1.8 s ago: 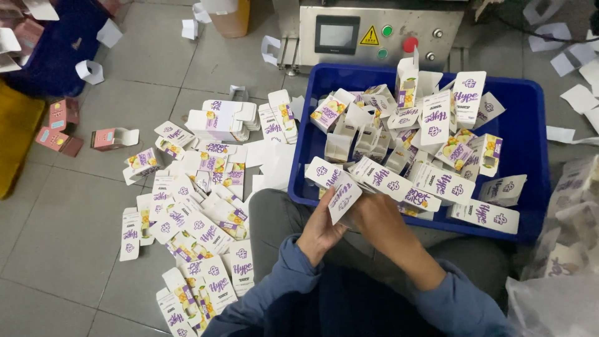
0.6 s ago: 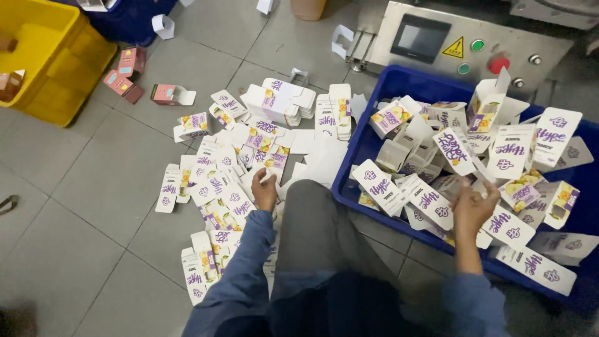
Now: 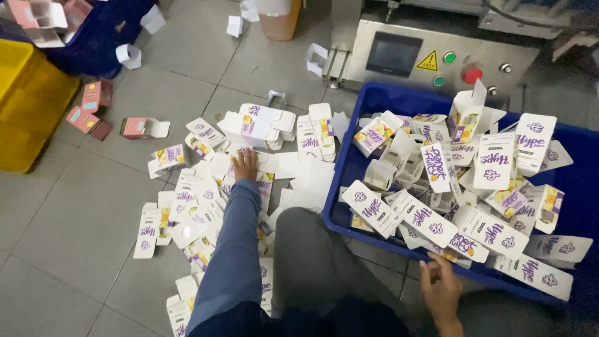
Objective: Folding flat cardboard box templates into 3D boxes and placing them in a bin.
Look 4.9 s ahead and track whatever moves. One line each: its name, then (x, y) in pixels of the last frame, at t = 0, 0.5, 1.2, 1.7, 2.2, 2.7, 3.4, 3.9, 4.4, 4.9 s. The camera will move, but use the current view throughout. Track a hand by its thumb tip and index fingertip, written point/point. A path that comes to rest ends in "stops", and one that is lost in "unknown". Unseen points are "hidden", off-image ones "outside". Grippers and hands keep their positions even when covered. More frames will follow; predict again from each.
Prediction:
white and purple Hype carton: (239, 174) (250, 155) (421, 272) (421, 275) (453, 281) (443, 311) (422, 323) (431, 303) stops
left hand: (254, 161)/(254, 146) (248, 172)/(250, 162) (408, 282)/(394, 242) (411, 268)/(400, 260) (395, 247)/(402, 253) (437, 320)/(435, 278) (418, 297)/(408, 286) (420, 318)/(403, 253) (422, 323)/(412, 260) (419, 323)/(404, 256)
right hand: (424, 264)/(432, 253) (420, 255)/(426, 244) (395, 291)/(412, 264) (432, 279)/(463, 241) (438, 288)/(468, 265) (437, 301)/(442, 267) (425, 295)/(462, 250) (437, 290)/(442, 282) (436, 283)/(434, 264) (423, 292)/(424, 271)

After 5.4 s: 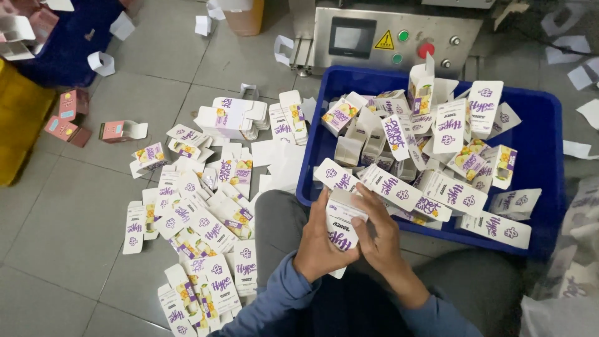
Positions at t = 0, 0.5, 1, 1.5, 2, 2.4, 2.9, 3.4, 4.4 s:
white and purple Hype carton: (343, 223) (288, 216) (272, 232) (270, 232) (293, 208) (347, 214) (333, 207) (339, 186) (342, 181)
plain white card insert: hidden hidden (291, 156) (284, 151) (340, 168) (383, 187) (369, 198) (369, 189) (353, 179)
left hand: (355, 244)/(326, 189) (275, 211)/(295, 212) (276, 211)/(294, 208) (262, 210)/(294, 211) (280, 196)/(301, 197) (345, 199)/(348, 173) (321, 188)/(344, 199) (329, 178)/(346, 183) (328, 171)/(345, 182)
right hand: (353, 220)/(352, 199) (317, 162)/(320, 157) (297, 168)/(292, 161) (285, 162)/(285, 162) (351, 168)/(354, 160) (383, 194)/(386, 182) (364, 194)/(377, 179) (361, 193)/(378, 174) (359, 193)/(341, 180)

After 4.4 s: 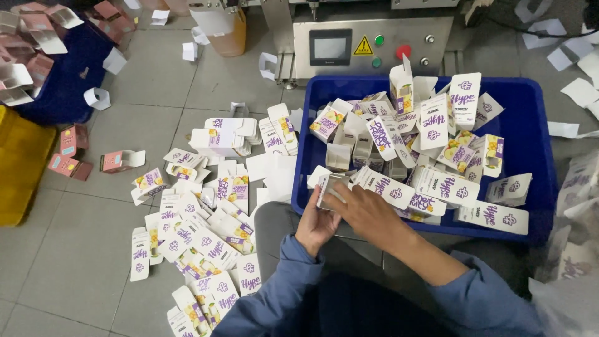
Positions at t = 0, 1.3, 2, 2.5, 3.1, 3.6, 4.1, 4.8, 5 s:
white and purple Hype carton: (329, 192) (327, 194) (364, 191) (464, 189) (476, 202) stops
plain white card insert: hidden hidden hidden (281, 178) (283, 174) (294, 175) (324, 205) stops
left hand: (316, 183)/(335, 192) (311, 181)/(329, 188) (315, 200)/(328, 210) (260, 201)/(256, 196) (288, 188)/(273, 170) (284, 184)/(277, 185) (303, 199)/(316, 198) (326, 209)/(320, 210) (326, 207)/(320, 209)
right hand: (346, 203)/(326, 192) (330, 200)/(324, 191) (376, 198)/(378, 194) (389, 193)/(392, 202) (353, 202)/(361, 205) (339, 196)/(342, 186) (337, 204)/(335, 207) (334, 206)/(335, 199) (331, 203)/(337, 186)

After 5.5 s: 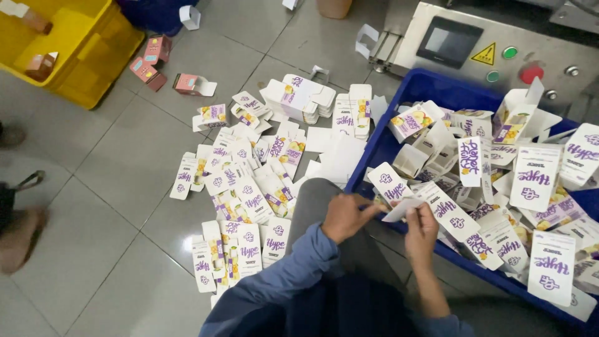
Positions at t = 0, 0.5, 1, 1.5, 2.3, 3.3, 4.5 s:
white and purple Hype carton: (274, 187) (278, 184) (278, 149) (375, 197) (389, 211) (399, 247) (403, 252)
plain white card insert: (402, 210) (426, 224) (417, 229) (392, 218) (447, 231) (440, 258) (460, 261)
left hand: (381, 205)/(371, 208) (284, 199)/(263, 165) (265, 139)/(265, 138) (364, 173)/(364, 158) (408, 216)/(391, 202) (402, 229)/(403, 211) (414, 254)/(415, 202)
right hand: (407, 206)/(400, 200) (448, 213)/(414, 203) (406, 235)/(401, 206) (370, 212)/(395, 195) (421, 241)/(442, 206) (427, 251)/(419, 222) (434, 252)/(435, 236)

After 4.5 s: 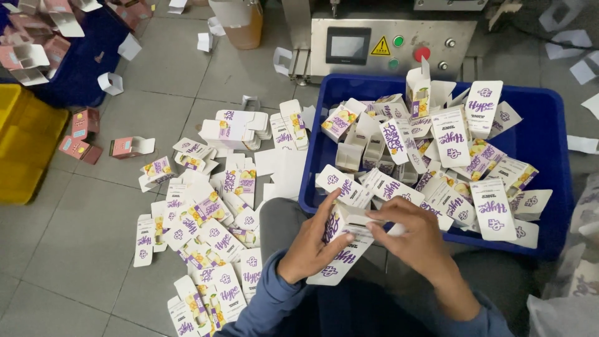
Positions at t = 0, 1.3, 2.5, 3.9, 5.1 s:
white and purple Hype carton: (343, 239) (348, 242) (354, 249) (341, 195) (335, 193)
left hand: (350, 237)/(339, 190) (355, 238)/(355, 205) (348, 218)/(343, 210) (327, 185)/(340, 189) (322, 182)/(336, 186)
right hand: (373, 229)/(369, 215) (390, 242)/(382, 224) (367, 223)/(359, 209) (359, 212)/(340, 207) (351, 188)/(348, 195)

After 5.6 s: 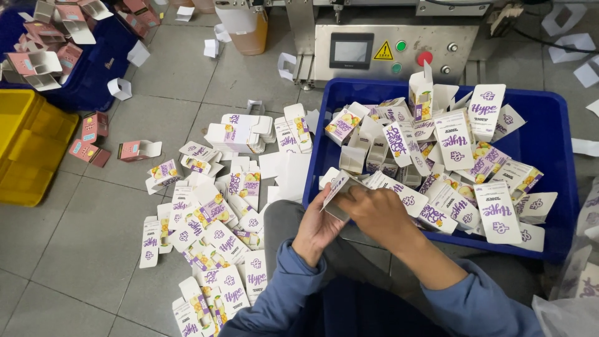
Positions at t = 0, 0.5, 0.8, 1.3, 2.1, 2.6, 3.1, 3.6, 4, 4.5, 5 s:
white and purple Hype carton: (341, 196) (339, 191) (335, 190) (460, 169) (479, 174) stops
white and purple Hype carton: (212, 208) (212, 208) (212, 208) (212, 208) (212, 208) (212, 208) (212, 208) (212, 208) (212, 208) (205, 202) (198, 170)
plain white card insert: hidden hidden hidden (294, 170) (294, 169) (282, 161) (319, 207) (331, 194) (328, 201) (341, 209) (337, 234)
left hand: (324, 184)/(341, 188) (320, 185)/(327, 178) (318, 184)/(332, 186) (286, 203)/(294, 195) (297, 175)/(279, 164) (273, 168)/(268, 162) (316, 201)/(316, 191) (331, 199)/(324, 191) (317, 200)/(311, 189) (230, 201)/(186, 204) (225, 182)/(174, 169)
right hand: (352, 193)/(350, 200) (347, 197)/(348, 207) (334, 207)/(331, 200) (460, 167)/(478, 173) (357, 202)/(365, 199) (363, 198)/(365, 193) (324, 206)/(329, 193) (333, 202)/(336, 203) (332, 203)/(330, 197) (342, 215)/(343, 198) (342, 232)/(342, 216)

